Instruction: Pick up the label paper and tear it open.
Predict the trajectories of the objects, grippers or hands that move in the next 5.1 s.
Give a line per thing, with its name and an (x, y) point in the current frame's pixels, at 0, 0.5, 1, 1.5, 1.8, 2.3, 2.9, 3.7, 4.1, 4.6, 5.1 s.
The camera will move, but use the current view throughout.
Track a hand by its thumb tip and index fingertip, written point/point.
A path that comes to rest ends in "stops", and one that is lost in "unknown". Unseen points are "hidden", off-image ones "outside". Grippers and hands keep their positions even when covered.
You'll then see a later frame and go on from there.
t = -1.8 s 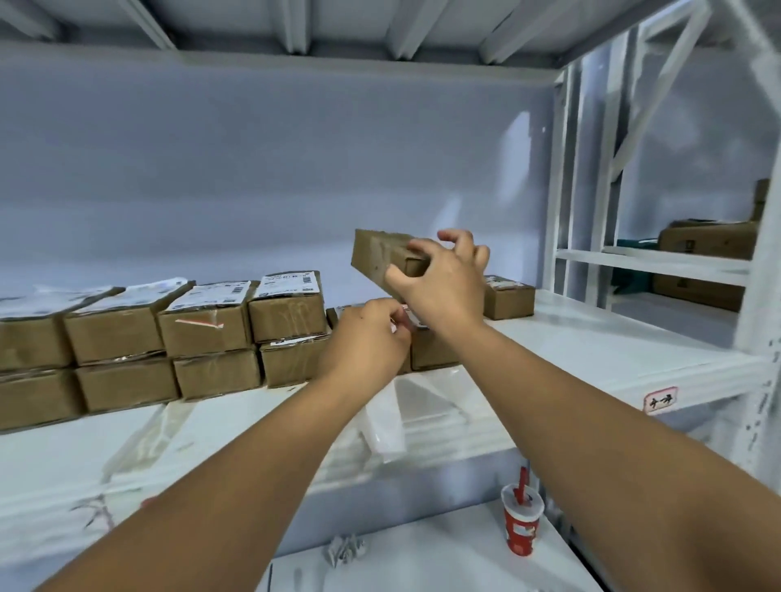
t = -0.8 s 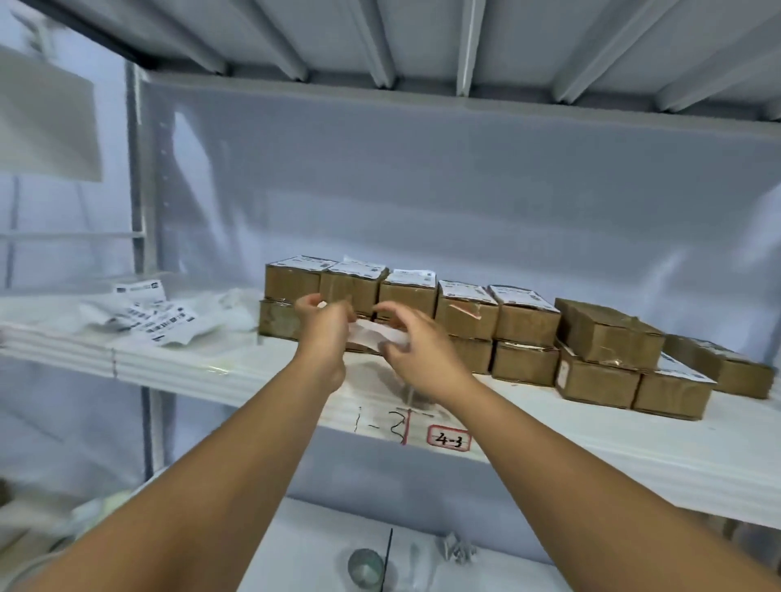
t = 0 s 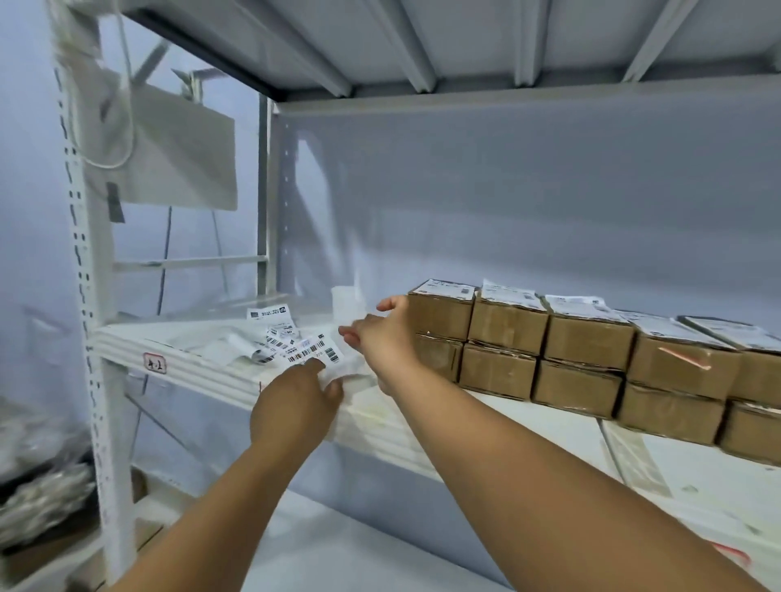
printed shipping label: (312, 352) (306, 348) (351, 320) (397, 321) (421, 327) (355, 317) (267, 350) (354, 319) (505, 293) outside outside
white backing paper: (349, 308) (347, 326) hidden hidden hidden hidden hidden hidden hidden hidden hidden
white backing paper: hidden hidden hidden hidden hidden (452, 333) (346, 304) (331, 331) (324, 343) (324, 343) hidden
left hand: (332, 371)/(323, 365) (314, 359)/(308, 351) (363, 340)/(369, 363) (418, 358)/(419, 361) (438, 345)/(440, 361) (304, 307)/(303, 312) (224, 316)/(240, 296) (369, 322)/(371, 318) (504, 349)/(482, 359) (724, 393)/(774, 375) outside
right hand: (358, 326)/(371, 305) (355, 341)/(357, 330) (366, 326)/(375, 314) (422, 319)/(431, 355) (443, 339)/(439, 359) (503, 342)/(488, 356) (372, 320)/(354, 289) (368, 285)/(365, 309) (496, 305)/(534, 307) outside outside

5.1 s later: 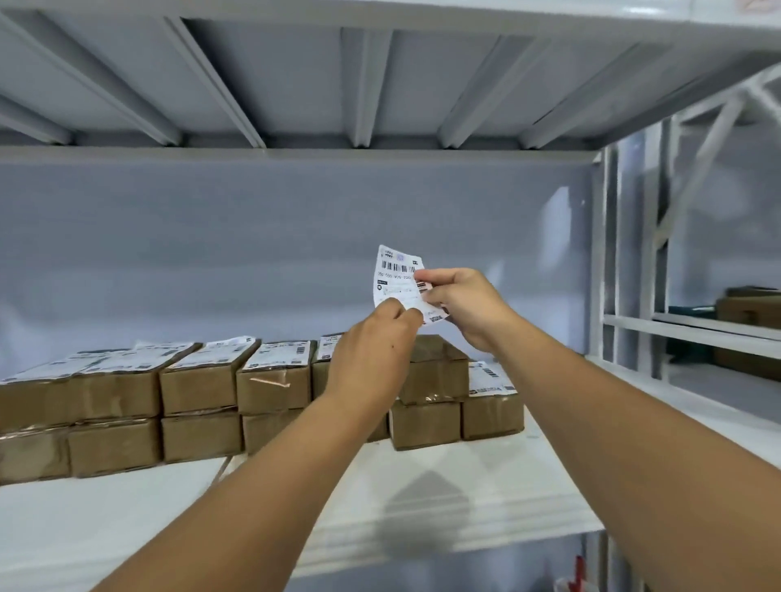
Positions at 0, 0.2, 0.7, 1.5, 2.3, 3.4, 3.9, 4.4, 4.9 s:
printed shipping label: (402, 283) (420, 304) (419, 326) (420, 334) (424, 349) (413, 350) stops
left hand: (395, 328)/(411, 311) (410, 342)/(425, 333) (405, 390)/(423, 373) (413, 361)/(429, 355) (400, 404)/(414, 367) (402, 389)/(412, 361) (403, 402)/(411, 364) (414, 411)/(422, 400) (429, 420)/(441, 407)
right hand: (426, 300)/(410, 279) (452, 321)/(433, 299) (449, 338)/(433, 325) (441, 348)/(438, 345) (443, 351)/(426, 342) (423, 339)/(419, 351) (428, 342)/(430, 345) (520, 329)/(511, 332) (527, 368)/(546, 348)

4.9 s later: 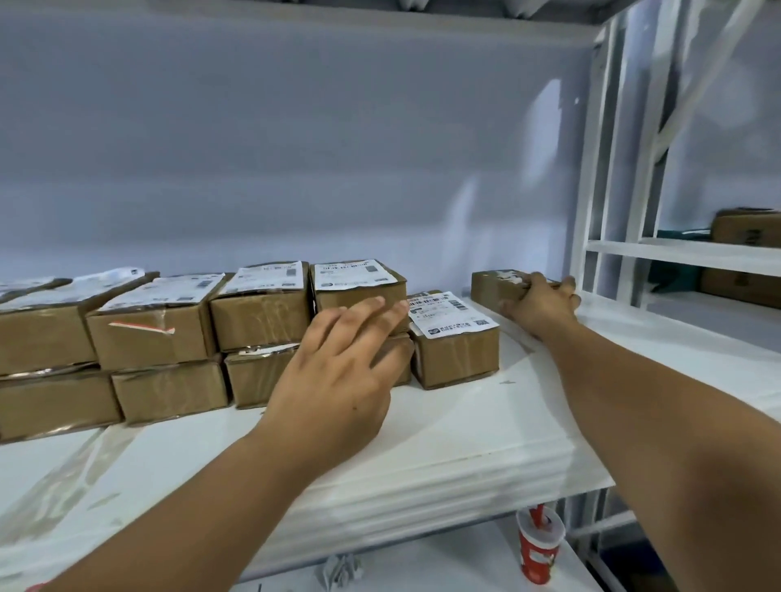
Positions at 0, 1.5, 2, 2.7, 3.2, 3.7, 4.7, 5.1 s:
small brown cardboard box: (509, 293) (430, 287) (448, 288) stops
left hand: (372, 372)/(391, 353) (330, 381)/(345, 340) outside outside outside outside outside outside
right hand: (501, 303)/(523, 279) (419, 270)/(424, 234) (23, 393)/(8, 354) outside outside outside outside outside

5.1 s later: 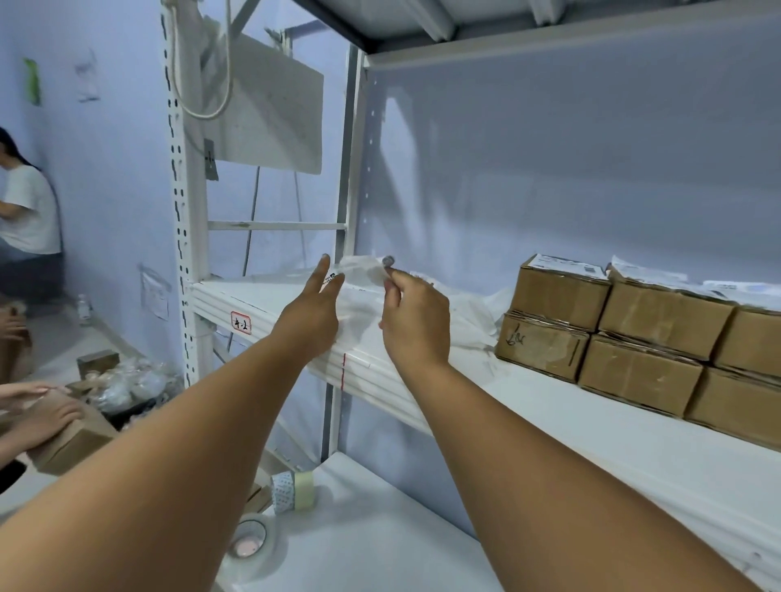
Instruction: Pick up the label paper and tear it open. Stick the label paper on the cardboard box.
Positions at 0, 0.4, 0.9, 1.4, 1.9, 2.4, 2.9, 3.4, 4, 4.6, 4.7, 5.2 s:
printed shipping label: (369, 275) (450, 274) (735, 269) outside outside outside outside hidden hidden hidden hidden hidden
white backing paper: hidden hidden hidden (767, 335) (517, 253) (488, 320) (488, 320) (488, 320) (488, 320) hidden hidden hidden
left hand: (320, 312)/(337, 270) (354, 274)/(372, 280) (558, 281)/(565, 268) (659, 309)/(630, 279) (490, 335)/(487, 280) (449, 362)/(472, 305) (679, 285)/(676, 302) outside outside unknown
right hand: (394, 277)/(382, 266) (439, 294)/(422, 258) (623, 237)/(599, 310) outside outside (699, 315)/(726, 347) (775, 349)/(745, 366) outside outside unknown

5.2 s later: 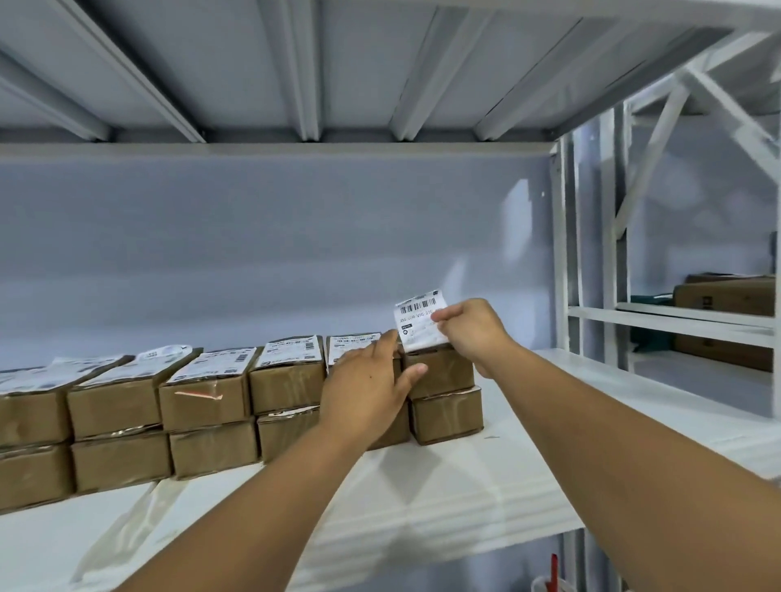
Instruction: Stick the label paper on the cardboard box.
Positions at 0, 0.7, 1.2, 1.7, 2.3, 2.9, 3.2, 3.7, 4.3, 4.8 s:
printed shipping label: (421, 321) (425, 324) (424, 323) (419, 324) (416, 325) (422, 333) (424, 333) (438, 337) stops
left hand: (419, 357)/(395, 321) (422, 371)/(401, 360) (429, 359)/(402, 345) (424, 359)/(399, 334) (418, 356)/(403, 335) (420, 359)/(407, 338) (423, 359)/(419, 338) (430, 339)/(432, 343) (456, 355)/(424, 346) (451, 341)/(446, 344)
right hand: (444, 323)/(427, 319) (445, 324)/(433, 322) (445, 324)/(433, 322) (440, 326)/(432, 322) (439, 330)/(420, 329) (439, 335)/(429, 335) (437, 337)/(428, 344) (445, 334)/(431, 334) (443, 336)/(426, 330) (445, 348)/(427, 340)

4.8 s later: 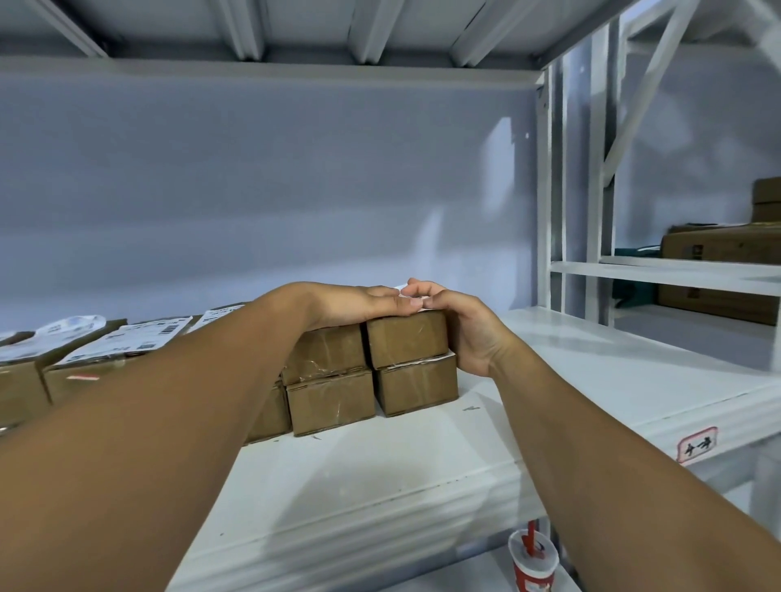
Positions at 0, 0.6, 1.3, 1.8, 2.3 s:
left hand: (424, 298)/(419, 302) (429, 307)/(413, 304) (428, 306)/(418, 304) (415, 312)/(413, 308) (424, 310)/(403, 297)

